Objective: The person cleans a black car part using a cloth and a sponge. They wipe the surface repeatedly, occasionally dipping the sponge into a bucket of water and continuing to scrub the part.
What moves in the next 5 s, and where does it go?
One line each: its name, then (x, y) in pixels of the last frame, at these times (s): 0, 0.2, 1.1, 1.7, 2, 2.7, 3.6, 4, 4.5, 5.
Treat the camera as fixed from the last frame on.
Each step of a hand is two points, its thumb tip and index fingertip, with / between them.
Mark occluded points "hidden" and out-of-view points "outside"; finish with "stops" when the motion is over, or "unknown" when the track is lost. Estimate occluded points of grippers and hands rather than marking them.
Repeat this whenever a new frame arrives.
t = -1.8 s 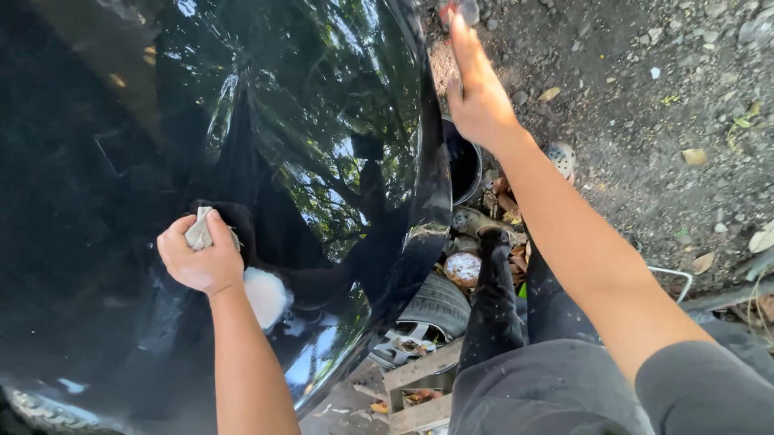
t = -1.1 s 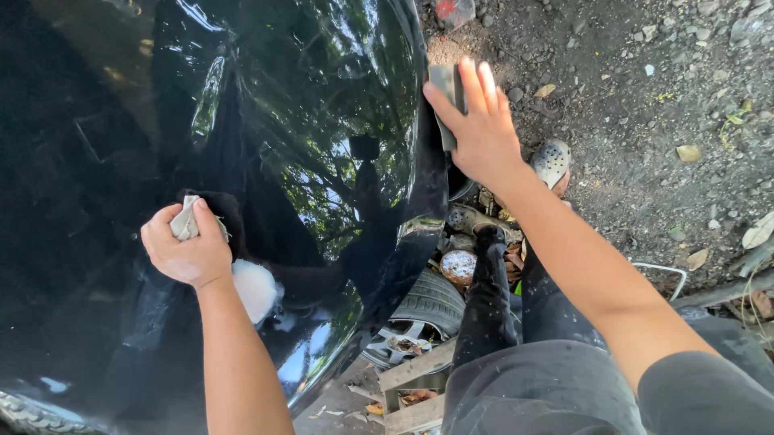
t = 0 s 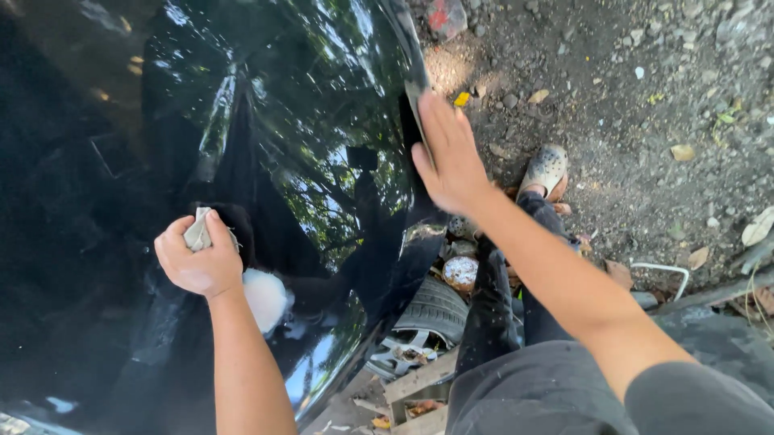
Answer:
crumpled off-white cloth: (200, 231) (200, 233) (200, 232) (196, 234) (197, 256) stops
gray sandpaper sheet: (417, 111) (405, 102) (413, 149) (440, 82) (455, 124) (522, 80) (500, 123) (503, 94) (495, 121) (495, 146)
black sanding sponge block: hidden hidden hidden hidden hidden hidden (433, 155) (476, 148) (489, 143) (521, 165)
left hand: (211, 213)/(193, 221) (210, 219)/(194, 225) (211, 218)/(194, 223) (208, 231)/(193, 234) (242, 235)/(173, 250) (466, 131)/(425, 85) (444, 154)/(431, 152) (471, 152)/(463, 144) (501, 142)/(484, 142) (471, 165)/(490, 141)
right hand: (418, 150)/(426, 99) (411, 136)/(415, 88) (416, 181)/(418, 133) (457, 117)/(428, 65) (479, 160)/(433, 120) (529, 92)/(516, 75) (514, 126)/(511, 109) (518, 98)/(511, 79) (527, 123)/(530, 93) (521, 191)/(508, 153)

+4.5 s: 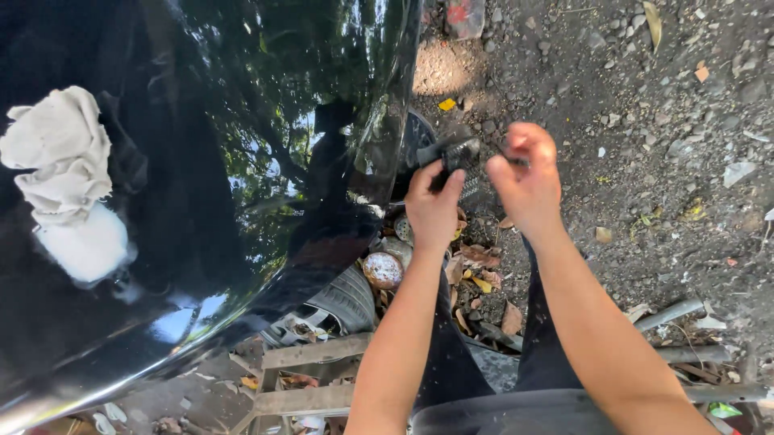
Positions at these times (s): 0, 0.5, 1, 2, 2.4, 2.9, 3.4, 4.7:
gray sandpaper sheet: (466, 147) (455, 177) (434, 224) (394, 91) (405, 66) (403, 98) stops
black sanding sponge block: (451, 167) (472, 207) (441, 249) (414, 94) (425, 68) (423, 99) stops
left hand: (462, 172)/(447, 163) (424, 184)/(452, 166) (428, 251)/(429, 220) (106, 62)/outside (114, 54)/outside (115, 58)/outside (111, 54)/outside (117, 51)/outside
right hand: (494, 165)/(509, 136) (461, 234)/(464, 191) (426, 276)/(438, 222) (395, 119)/(404, 83) (403, 101)/(416, 68) (406, 122)/(413, 88) stops

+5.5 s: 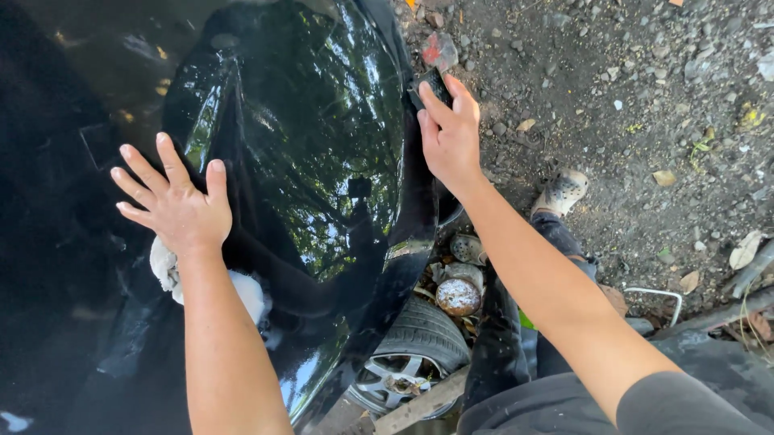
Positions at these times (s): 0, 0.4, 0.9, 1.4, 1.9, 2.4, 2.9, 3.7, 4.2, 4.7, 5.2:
gray sandpaper sheet: (416, 95) (410, 144) (401, 212) (410, 156) (417, 107) (432, 155) (415, 137) hidden hidden (407, 82) (426, 142)
black sanding sponge block: (432, 91) (429, 124) (415, 208) (419, 146) (431, 102) (446, 151) (429, 132) (439, 106) (446, 90) (419, 76) (439, 138)
right hand: (425, 117)/(424, 89) (422, 154)/(426, 120) (413, 227)/(409, 203) (418, 164)/(415, 138) (427, 138)/(430, 110) (443, 177)/(442, 149) (427, 159)/(424, 134) (439, 155)/(413, 100) (452, 107)/(450, 63) (419, 104)/(417, 75) (437, 164)/(435, 137)

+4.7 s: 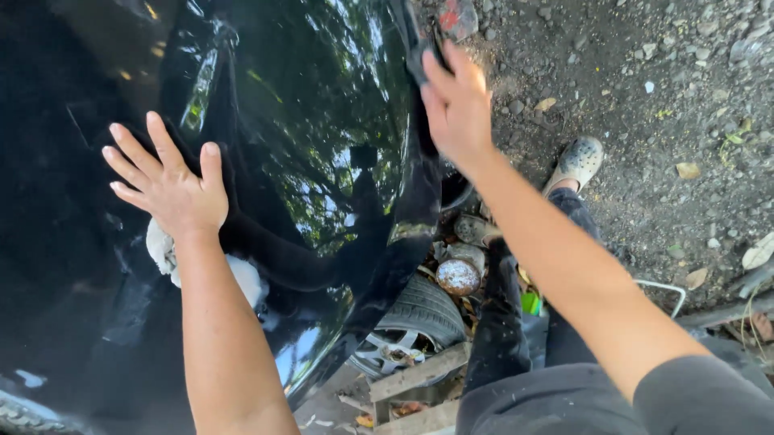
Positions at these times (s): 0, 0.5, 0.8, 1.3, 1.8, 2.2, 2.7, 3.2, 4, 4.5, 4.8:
gray sandpaper sheet: (416, 64) (433, 132) (433, 136) (433, 142) (425, 160) (419, 175) (411, 193) (428, 151) (428, 60) (408, 51) (404, 38)
black sanding sponge block: (431, 58) (448, 128) (451, 154) (449, 135) (459, 161) (437, 154) (423, 187) (443, 146) (442, 53) (423, 41) outside
right hand: (429, 90)/(427, 57) (443, 156)/(442, 128) (441, 180)/(441, 155) (439, 164)/(445, 135) (447, 189)/(451, 157) (425, 169)/(450, 136) (420, 219)/(420, 193) (442, 172)/(440, 146) (437, 92)/(438, 55) (427, 72)/(414, 35) (402, 10)/outside

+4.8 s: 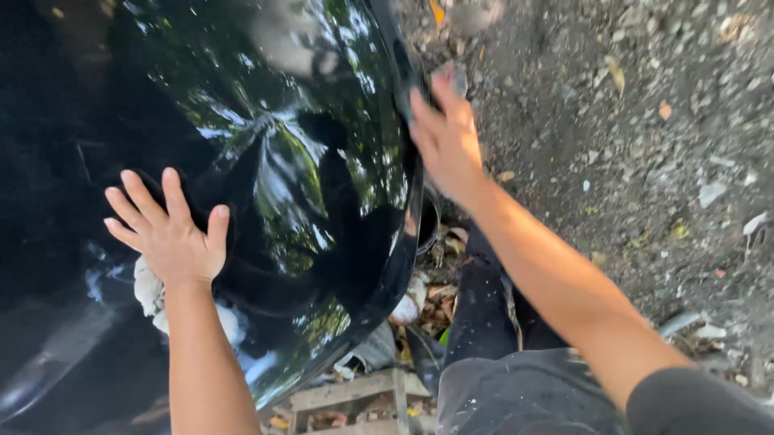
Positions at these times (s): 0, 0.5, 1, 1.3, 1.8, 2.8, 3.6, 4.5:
gray sandpaper sheet: (414, 153) (413, 133) (413, 113) hidden hidden (395, 25) hidden outside
black sanding sponge block: (418, 94) (414, 92) (428, 105) (413, 37) (429, 61) (407, 11) outside outside
left hand: (223, 202)/(165, 167) (214, 210)/(156, 170) (216, 206)/(156, 167) (213, 204)/(151, 166) (223, 202)/(160, 167) (242, 174)/(146, 157) (226, 149)/(130, 140) (184, 67)/(85, 78)
right hand: (416, 126)/(420, 91) (416, 127)/(421, 85) (427, 134)/(424, 102) (416, 80)/(412, 40) (432, 101)/(424, 65) (416, 51)/(403, 13) outside outside

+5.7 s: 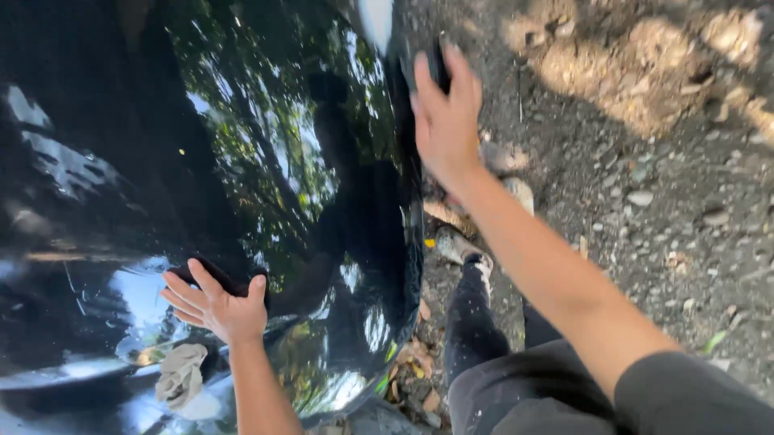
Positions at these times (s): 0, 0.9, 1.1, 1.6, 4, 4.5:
gray sandpaper sheet: hidden (413, 114) (404, 39) (407, 90) hidden hidden
black sanding sponge block: (434, 70) (429, 110) (421, 34) (425, 83) hidden hidden
left hand: (264, 269)/(190, 256) (261, 273)/(190, 258) (259, 273)/(187, 258) (256, 269)/(183, 256) (381, 390)/(378, 398) (360, 400)/(361, 406)
right hand: (419, 93)/(417, 56) (425, 130)/(417, 100) (416, 65)/(413, 31) (416, 125)/(417, 94) unknown

